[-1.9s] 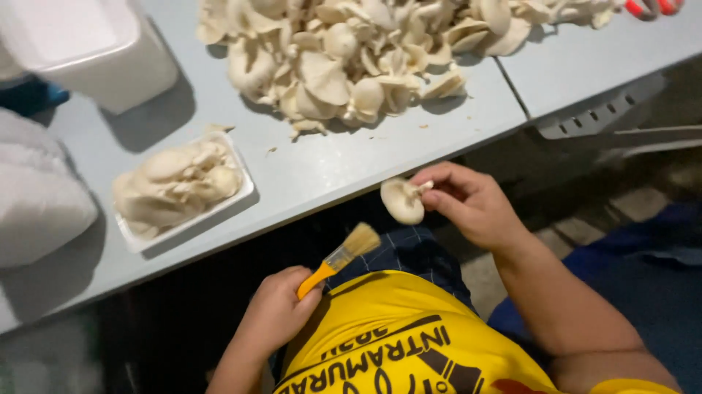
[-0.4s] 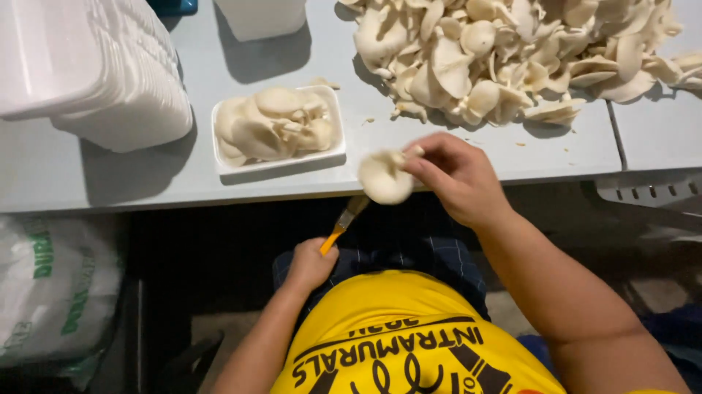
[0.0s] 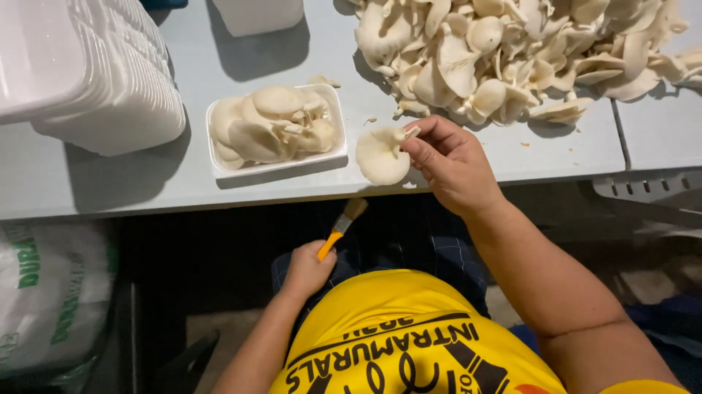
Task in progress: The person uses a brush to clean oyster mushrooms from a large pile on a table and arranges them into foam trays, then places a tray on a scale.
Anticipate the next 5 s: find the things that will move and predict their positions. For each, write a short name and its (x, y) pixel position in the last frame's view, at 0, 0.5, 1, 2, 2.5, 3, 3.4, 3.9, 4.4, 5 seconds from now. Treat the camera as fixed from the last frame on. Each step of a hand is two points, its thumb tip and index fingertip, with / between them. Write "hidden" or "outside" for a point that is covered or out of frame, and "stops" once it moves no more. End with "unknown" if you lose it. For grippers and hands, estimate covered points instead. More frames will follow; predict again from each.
yellow-handled brush: (339, 228) (339, 230) (339, 232) (328, 232) (331, 234) (333, 234) (334, 232) (332, 234) (328, 232) (325, 231)
round long-stemmed oyster mushroom: (383, 156) (289, 92) (266, 112) (274, 106) stops
tiny oyster mushroom: (322, 81) (322, 81) (322, 81) (322, 81) (322, 81) (338, 76) (346, 90) (333, 106) hidden hidden
flat oyster mushroom: (559, 109) (559, 109) (559, 109) (559, 109) (559, 109) (559, 109) (559, 109) (559, 109) (559, 109) (571, 92)
left hand: (332, 254)/(332, 253) (332, 254)/(329, 263) (331, 254)/(331, 261) (329, 251)/(324, 262) (330, 252)/(322, 265) (332, 252)/(325, 265) (332, 253)/(326, 264) (331, 253)/(325, 265) (329, 251)/(321, 265) (327, 251)/(316, 264)
right hand: (407, 139)/(402, 131) (314, 103)/(308, 68) (301, 121)/(275, 114) (591, 121)/(608, 86) (433, 133)/(442, 85) (375, 92)/(371, 92) (374, 101)/(370, 97) (335, 115)/(335, 100) (609, 118)/(610, 105) (595, 105)/(600, 107)

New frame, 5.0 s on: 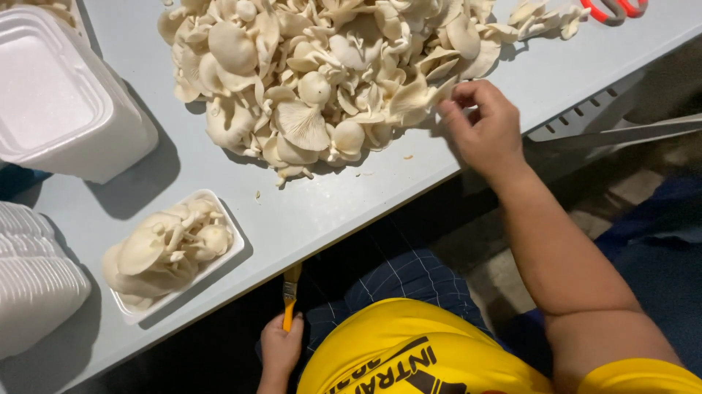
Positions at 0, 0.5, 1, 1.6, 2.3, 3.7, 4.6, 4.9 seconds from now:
yellow-handled brush: (290, 298) (289, 297) (289, 299) (297, 297) (314, 310) (294, 291) stops
small funnel-shaped oyster mushroom: hidden hidden (431, 81) (442, 77) (404, 187) (170, 213) hidden hidden
flat oyster mushroom: (418, 101) (418, 91) (412, 98) (398, 103) stops
left hand: (299, 316)/(292, 334) (299, 315)/(297, 332) (299, 317)/(296, 334) (303, 319)/(304, 319) (316, 332)/(300, 356) (300, 300)/(304, 306) (298, 305)/(298, 314) (296, 305)/(296, 308)
right hand: (444, 104)/(450, 102) (432, 105)/(443, 85) (446, 91)/(443, 83) (450, 82)/(445, 82) (416, 204)/(400, 190) (192, 220)/(192, 207) (402, 107)/(394, 99) (431, 98)/(423, 77)

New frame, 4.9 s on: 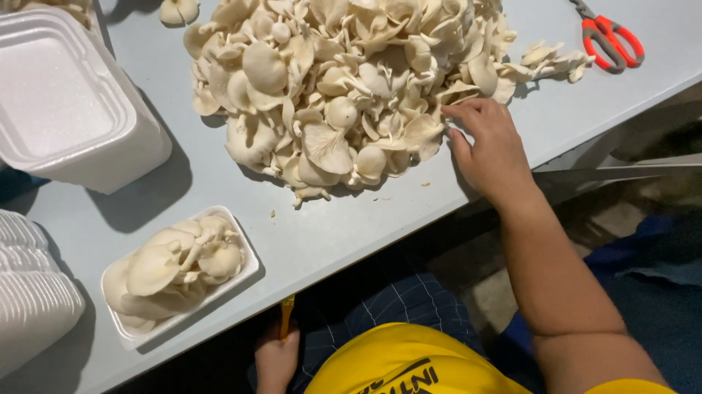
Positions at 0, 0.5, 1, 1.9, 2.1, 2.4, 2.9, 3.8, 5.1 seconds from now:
yellow-handled brush: (286, 313) (222, 381) outside outside stops
foam tray of mushrooms: (180, 277) (180, 277) (180, 277) (240, 296) (253, 290) (253, 293) (240, 310) (240, 309) (246, 302)
oval oyster mushroom: hidden hidden hidden (255, 211) (255, 211) (246, 228) (175, 340) (162, 344) (197, 311)
left hand: (293, 327)/(291, 330) outside outside (180, 362)/(215, 319) (193, 357)/(225, 322) (197, 355)/(225, 323) (193, 358)/(221, 328) (201, 354)/(226, 324) (185, 362)/(212, 319)
right hand: (451, 130)/(445, 109) (494, 117)/(498, 102) (330, 201)/(322, 199) (291, 274)/(254, 224) (292, 260)/(261, 235) (297, 251)/(259, 222) (208, 335)/(178, 335) (196, 349)/(165, 339) (371, 213)/(367, 194)

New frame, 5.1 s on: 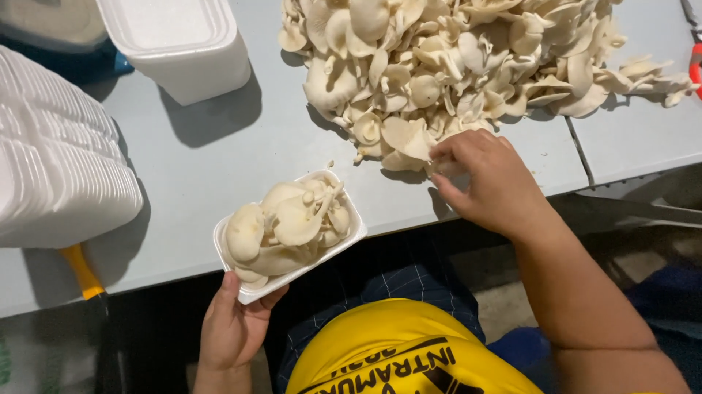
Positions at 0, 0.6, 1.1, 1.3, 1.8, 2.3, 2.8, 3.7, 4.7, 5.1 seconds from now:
small oyster mushroom: hidden hidden hidden hidden (451, 134) (445, 136) (302, 181) (306, 186) hidden hidden
fan-shaped oyster mushroom: (401, 161) (401, 161) (415, 171) (409, 188) stops
right hand: (435, 180)/(436, 160) (466, 180)/(439, 168) (455, 170)/(451, 161) (451, 175)/(452, 167) (453, 162)/(441, 150) (471, 161)/(447, 141) (306, 180)/(310, 169) (322, 206)/(312, 183) (508, 149)/(493, 132) (489, 169)/(474, 148)

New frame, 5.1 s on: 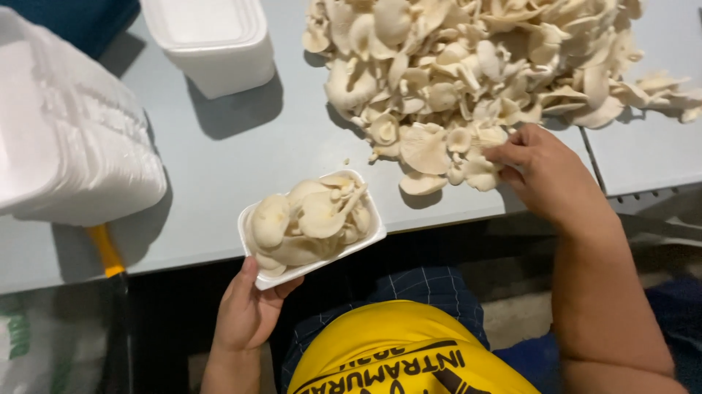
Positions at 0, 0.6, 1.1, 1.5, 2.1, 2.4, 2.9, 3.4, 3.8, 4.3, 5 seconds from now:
large fan-shaped oyster mushroom: (424, 148) (424, 148) (424, 148) (424, 148) (424, 148) (424, 121) (474, 81) (345, 146) (267, 190) (284, 213) (276, 217)
round-capped oyster mushroom: (483, 171) (447, 154) (320, 210) (319, 213) (334, 204) (334, 203) (332, 203) (336, 203) hidden hidden hidden
right hand: (501, 174)/(487, 153) (456, 167)/(451, 156) (347, 217)/(330, 192) (350, 225)/(335, 201) (456, 142)/(440, 126) (449, 131)/(448, 116) (477, 113)/(467, 99) (383, 166)/(383, 154) (312, 198)/(277, 177) (318, 215)/(296, 212) (296, 266)/(290, 220)

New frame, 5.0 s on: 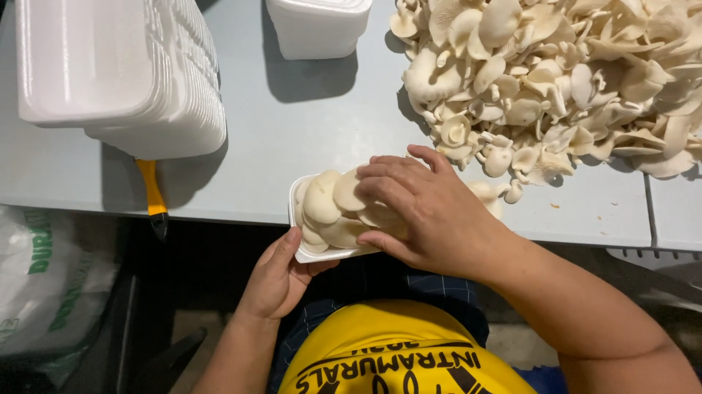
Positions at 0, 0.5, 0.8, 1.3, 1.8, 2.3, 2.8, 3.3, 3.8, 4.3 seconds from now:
yellow-handled brush: (152, 187) (152, 187) (152, 187) (152, 187) (152, 187) (152, 187) (152, 187) (152, 187) (152, 187) (132, 174)
oval oyster mushroom: (322, 198) (323, 199) (323, 199) (319, 200) (318, 198) (317, 198) (325, 191) (333, 184) stops
large fan-shaped oyster mushroom: (352, 190) (353, 189) (351, 190) (347, 195) (344, 202) (346, 203) (314, 206) (116, 339) (101, 336) (95, 331)
left hand: (295, 229)/(325, 219) (297, 230)/(326, 218) (296, 230)/(326, 220) (298, 230)/(327, 220) (297, 228)/(327, 219) (296, 227)/(328, 217) (292, 217)/(330, 209) (257, 237)/(271, 229) (180, 314)/(178, 292) (166, 314)/(174, 301)
right hand: (358, 244)/(362, 197) (364, 234)/(360, 170) (364, 225)/(361, 169) (395, 202)/(380, 190) (379, 223)/(366, 208) (378, 232)/(373, 191) (374, 208)/(377, 198) (217, 304)/(210, 300) (153, 351)/(159, 341) (169, 223)/(163, 216)

